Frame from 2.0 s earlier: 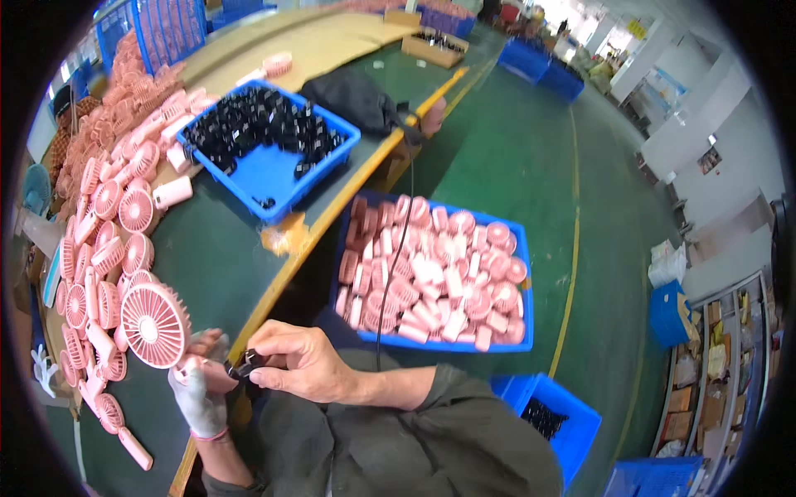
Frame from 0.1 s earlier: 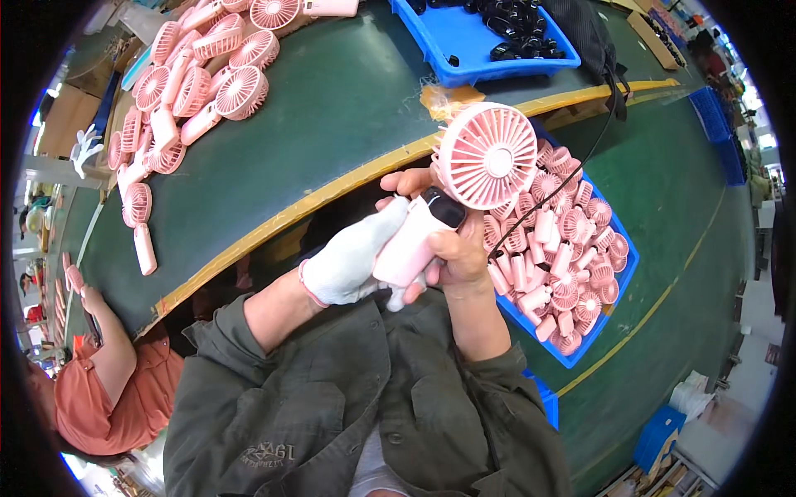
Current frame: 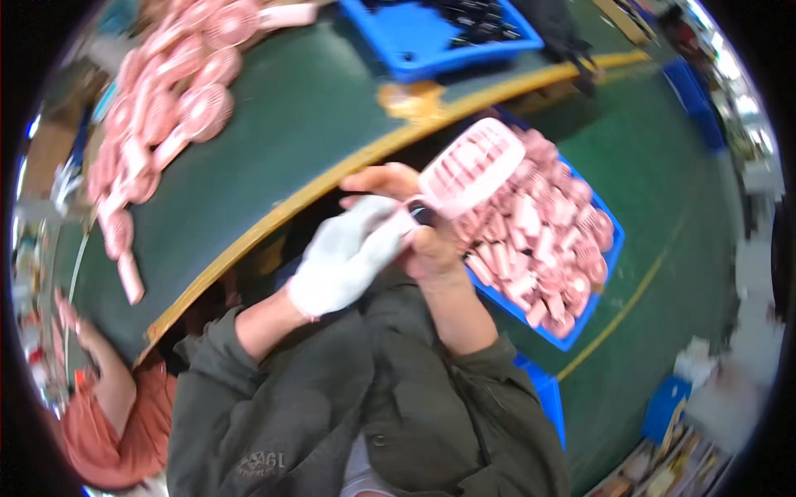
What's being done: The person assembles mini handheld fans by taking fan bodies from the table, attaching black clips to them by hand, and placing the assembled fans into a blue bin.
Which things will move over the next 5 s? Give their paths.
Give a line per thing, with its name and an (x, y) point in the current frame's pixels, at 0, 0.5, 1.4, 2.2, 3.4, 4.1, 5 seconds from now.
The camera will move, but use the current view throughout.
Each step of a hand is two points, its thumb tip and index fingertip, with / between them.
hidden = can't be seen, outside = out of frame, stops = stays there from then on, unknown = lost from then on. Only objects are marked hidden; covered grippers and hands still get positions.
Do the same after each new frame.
pink handheld fan: (455, 181) (567, 212) hidden hidden hidden hidden hidden
black plastic clip: (422, 214) (559, 227) hidden hidden hidden hidden hidden
pink handheld fan: (198, 119) (198, 119) (191, 117) (238, 120) (241, 189) (371, 191) (529, 201)
black plastic clip: hidden hidden hidden hidden (352, 284) (339, 229) (481, 202)
left hand: (386, 221)/(401, 213) (225, 200)/(214, 175) (200, 120)/(182, 116) (249, 149)/(223, 137) (242, 210)/(261, 173) (323, 215)/(337, 211) (418, 224)/(423, 212)
right hand: (415, 236)/(377, 172) (546, 211)/(552, 206) (431, 13)/(442, 12) (407, 3)/outside (344, 310)/(348, 265) (381, 229)/(351, 225) (480, 212)/(513, 164)

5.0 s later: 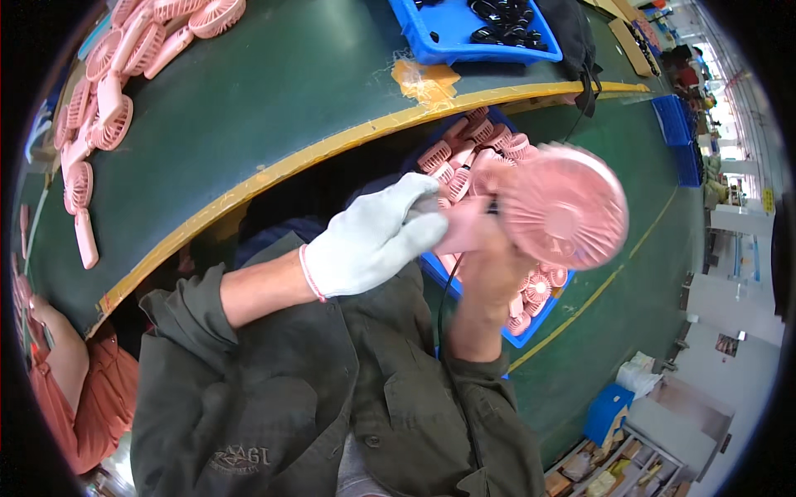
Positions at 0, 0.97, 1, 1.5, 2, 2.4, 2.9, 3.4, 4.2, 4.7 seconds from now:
pink handheld fan: hidden (172, 15) (179, 14) (239, 74) (257, 97) (248, 104) (201, 97) (307, 163) (417, 180) (587, 224)
black plastic clip: hidden hidden hidden hidden outside (453, 29) (339, 197) (299, 237) hidden hidden
left hand: (429, 218)/(429, 205) (216, 24)/(194, 36) (222, 26)/(200, 38) (258, 116)/(221, 105) (250, 137)/(224, 126) (252, 142)/(221, 137) (199, 133)/(224, 122) (298, 225)/(285, 180) (306, 156)/(342, 157) (357, 168)/(370, 143)
right hand: (489, 215)/(527, 174) (531, 40)/(532, 42) (509, 21)/(512, 25) outside outside (456, 40)/(459, 34) (321, 224)/(341, 164) (310, 264)/(316, 210) (374, 211)/(371, 164) (513, 200)/(531, 185)

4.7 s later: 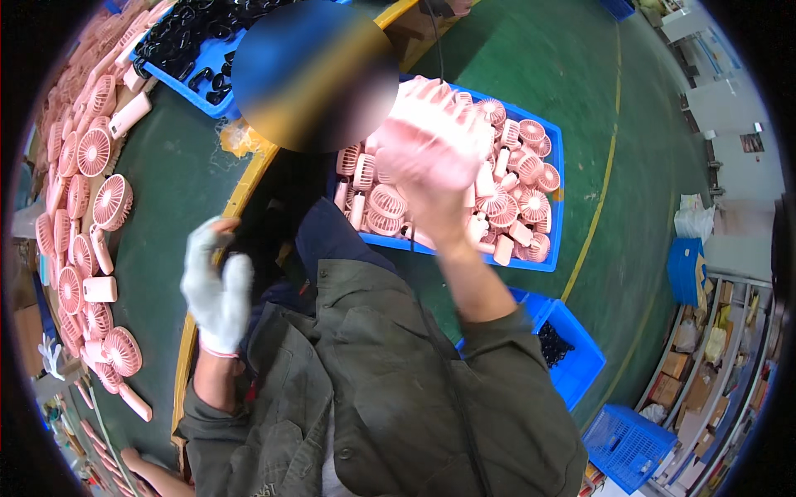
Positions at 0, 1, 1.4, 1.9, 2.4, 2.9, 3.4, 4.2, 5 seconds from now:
pink handheld fan: (108, 211) (108, 211) (108, 211) (131, 222) (132, 227) (174, 267) (192, 275) (157, 286) (239, 251)
black plastic clip: hidden hidden hidden (246, 45) (209, 230) hidden hidden (179, 319) (276, 282)
left hand: (229, 252)/(229, 223) (174, 271)/(156, 259) (139, 282)/(115, 279) (151, 246)/(129, 249) (154, 248)/(147, 254) (209, 292)/(209, 280) (174, 340)/(201, 298) (169, 317)/(190, 299) (203, 268)/(234, 232)
right hand: (381, 166)/(389, 138) (490, 82)/(495, 85) (268, 40)/(277, 33) (253, 44)/(257, 46) (216, 209)/(211, 211) (221, 290)/(209, 288) (214, 348)/(196, 332) (210, 319)/(224, 294) (244, 296)/(227, 240)

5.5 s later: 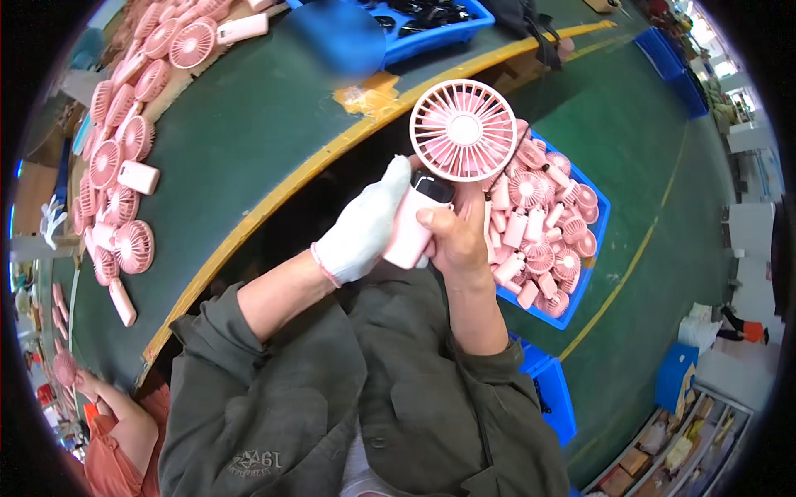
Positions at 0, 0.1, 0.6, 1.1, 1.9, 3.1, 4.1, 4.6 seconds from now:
pink handheld fan: (450, 159) (486, 153) (565, 221) hidden hidden hidden hidden hidden
black plastic clip: (433, 188) (469, 175) hidden hidden hidden hidden hidden hidden
pink handheld fan: (109, 273) (109, 273) (109, 273) (98, 241) (232, 149) (210, 159) (241, 161) (378, 148)
black plastic clip: hidden hidden hidden hidden hidden (344, 31) (256, 210) (369, 178)
left hand: (394, 159)/(434, 187) (404, 182)/(419, 177) (233, 251)/(204, 217) (114, 269)/(110, 238) (222, 170)/(204, 168) (202, 180)/(193, 190) (262, 202)/(270, 194) (329, 142)/(379, 197)
right hand: (426, 215)/(422, 156) (462, 196)/(463, 151) (562, 238)/(570, 236) (453, 25)/(458, 24) (343, 25)/(354, 18) (332, 48)/(345, 30) (311, 196)/(302, 206) (400, 151)/(344, 174)

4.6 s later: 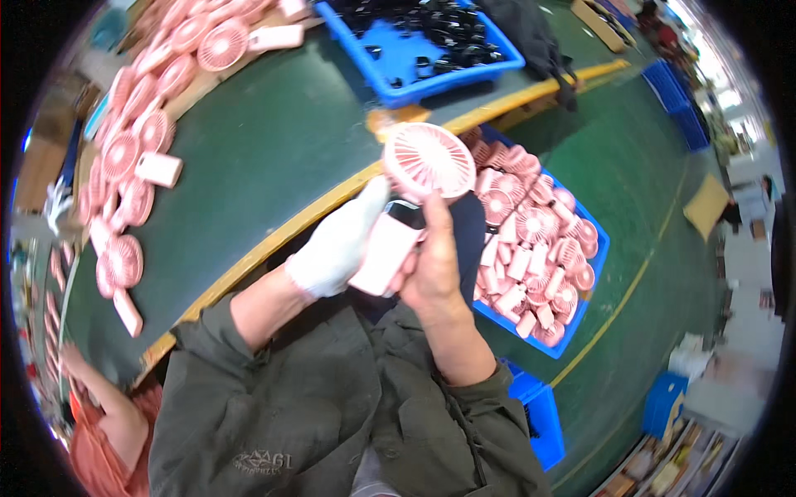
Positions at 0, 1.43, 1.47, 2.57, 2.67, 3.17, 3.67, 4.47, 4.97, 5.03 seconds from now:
pink handheld fan: (121, 258) (124, 266) (125, 263) (223, 182) (227, 173) (192, 170) (187, 186) (265, 199) (395, 178) (398, 177)
black plastic clip: hidden hidden hidden (414, 153) (417, 149) (385, 164) (292, 239) (264, 250) (395, 204) (395, 203)
left hand: (370, 175)/(412, 232) (114, 254)/(102, 254) (118, 250)/(106, 248) (213, 201)/(200, 195) (217, 188)/(204, 186) (184, 183)/(187, 206) (207, 227)/(231, 197) (280, 237)/(289, 221) (360, 173)/(405, 215) (363, 173)/(405, 218)
right hand: (438, 192)/(382, 208) (552, 113)/(552, 108) (540, 101)/(540, 96) (403, 185)/(419, 165) (402, 188)/(422, 169) (368, 200)/(393, 181) (282, 255)/(295, 235) (324, 228)/(314, 230) (428, 184)/(374, 193) (427, 184)/(374, 198)

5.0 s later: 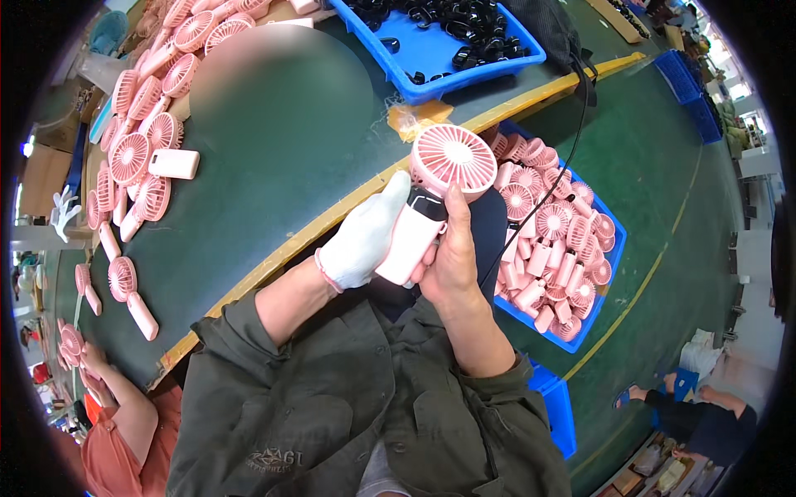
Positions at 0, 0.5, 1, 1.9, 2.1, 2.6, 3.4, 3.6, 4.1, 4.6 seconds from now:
pink handheld fan: (440, 184) (483, 195) (605, 242) hidden hidden hidden hidden hidden hidden hidden
pink handheld fan: (163, 134) (163, 134) (163, 134) (163, 134) (163, 134) (172, 142) (189, 158) (202, 166) (212, 174) (259, 177)
black plastic clip: hidden hidden hidden hidden hidden hidden (405, 159) (408, 188) (392, 201) (381, 216)
left hand: (394, 172)/(438, 221) (452, 202)/(453, 189) outside outside outside (168, 202)/(160, 203) (238, 222)/(240, 211) (232, 218)/(224, 199) (213, 224)/(192, 196) (256, 195)/(234, 190)
right hand: (463, 186)/(405, 198) (467, 239)/(482, 193) (594, 239)/(595, 236) (624, 197)/(626, 194) (571, 92)/(570, 88) (399, 38)/(404, 46) (392, 166)/(400, 164) (387, 191)/(397, 187) (389, 218)/(387, 197) (380, 238)/(379, 207)

